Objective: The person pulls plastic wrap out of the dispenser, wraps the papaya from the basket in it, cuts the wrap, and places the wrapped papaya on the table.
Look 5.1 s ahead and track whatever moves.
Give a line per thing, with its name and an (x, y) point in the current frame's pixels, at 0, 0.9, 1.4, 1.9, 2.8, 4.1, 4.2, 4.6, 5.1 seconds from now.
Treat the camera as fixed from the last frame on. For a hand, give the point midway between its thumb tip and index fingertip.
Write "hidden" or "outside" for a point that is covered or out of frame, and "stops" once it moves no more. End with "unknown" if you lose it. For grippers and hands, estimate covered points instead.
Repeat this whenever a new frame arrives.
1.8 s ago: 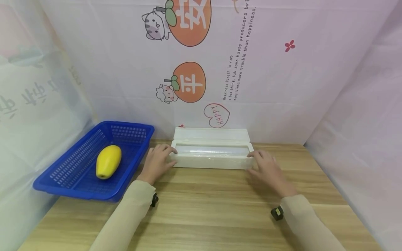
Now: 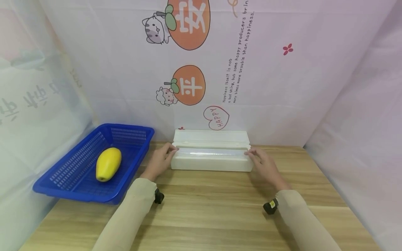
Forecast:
clear plastic wrap sheet: (212, 153) (212, 150) (212, 148) (212, 146) (214, 142) (215, 136) (215, 136) (215, 134) (216, 131)
left hand: (180, 150) (179, 144) (178, 140) (177, 136) (175, 129) (172, 117) (172, 117) (171, 113) (169, 109)
right hand: (252, 154) (255, 147) (257, 145) (259, 142) (264, 134) (273, 123) (274, 123) (277, 120) (281, 116)

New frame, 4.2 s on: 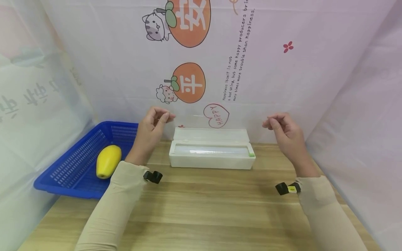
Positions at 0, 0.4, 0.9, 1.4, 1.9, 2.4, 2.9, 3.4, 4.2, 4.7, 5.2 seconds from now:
clear plastic wrap sheet: (215, 134) (216, 131) (216, 128) (217, 126) (219, 124) (218, 124) (219, 126) (218, 133) (219, 147) (218, 160) (216, 171)
left hand: (172, 114) (171, 111) (169, 107) (168, 101) (167, 96) (167, 95) (165, 102) (163, 114) (170, 140) (172, 158) (172, 176)
right hand: (274, 121) (277, 118) (281, 114) (285, 108) (288, 104) (290, 103) (291, 110) (292, 125) (284, 146) (278, 164) (273, 180)

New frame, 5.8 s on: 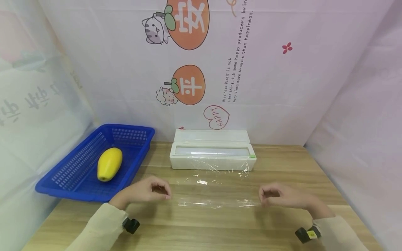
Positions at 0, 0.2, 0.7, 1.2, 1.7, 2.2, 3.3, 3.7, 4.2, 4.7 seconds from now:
clear plastic wrap sheet: (214, 183) (213, 186) (213, 193) (213, 196) stops
left hand: (173, 199) (173, 209) (174, 219) (173, 226) (175, 220) (173, 205) (149, 152) (134, 141) (123, 141) (112, 147)
right hand: (268, 204) (266, 209) (266, 224) (262, 228) (255, 218) (255, 213) stops

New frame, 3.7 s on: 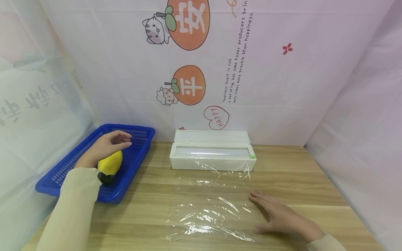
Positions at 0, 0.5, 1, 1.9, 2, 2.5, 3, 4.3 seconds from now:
yellow papaya: (111, 164) (111, 164) (110, 164) (111, 161) (111, 159) (114, 149) (122, 142) (176, 161)
left hand: (134, 141) (123, 141) (112, 146) (114, 152) (116, 149) (120, 139) (130, 132) (185, 153)

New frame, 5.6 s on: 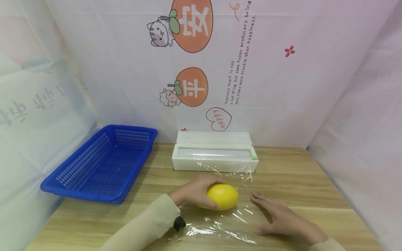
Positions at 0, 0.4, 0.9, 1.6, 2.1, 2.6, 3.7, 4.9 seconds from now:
yellow papaya: (218, 197) (219, 199) (219, 200) (219, 200) (219, 200) (220, 204) (220, 211) (217, 199)
left hand: (226, 195) (229, 197) (228, 198) (229, 198) (227, 198) (226, 201) (223, 208) (221, 197)

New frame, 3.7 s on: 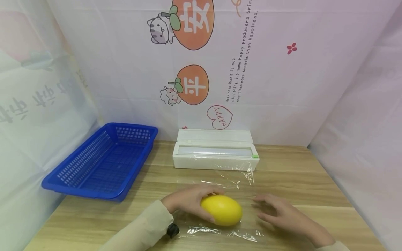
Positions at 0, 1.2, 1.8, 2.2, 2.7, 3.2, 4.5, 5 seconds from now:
yellow papaya: (220, 210) (218, 197) stops
clear plastic wrap sheet: (215, 199) (215, 199) (215, 199) (215, 199) (216, 200) (217, 197) (218, 186) (217, 186)
left hand: (223, 207) (221, 195) (201, 203) (191, 230) (184, 239) (183, 230) (187, 196) (190, 186)
right hand: (259, 208) (258, 218) (259, 234) (259, 236) (264, 244) (264, 238) (261, 200) (257, 194)

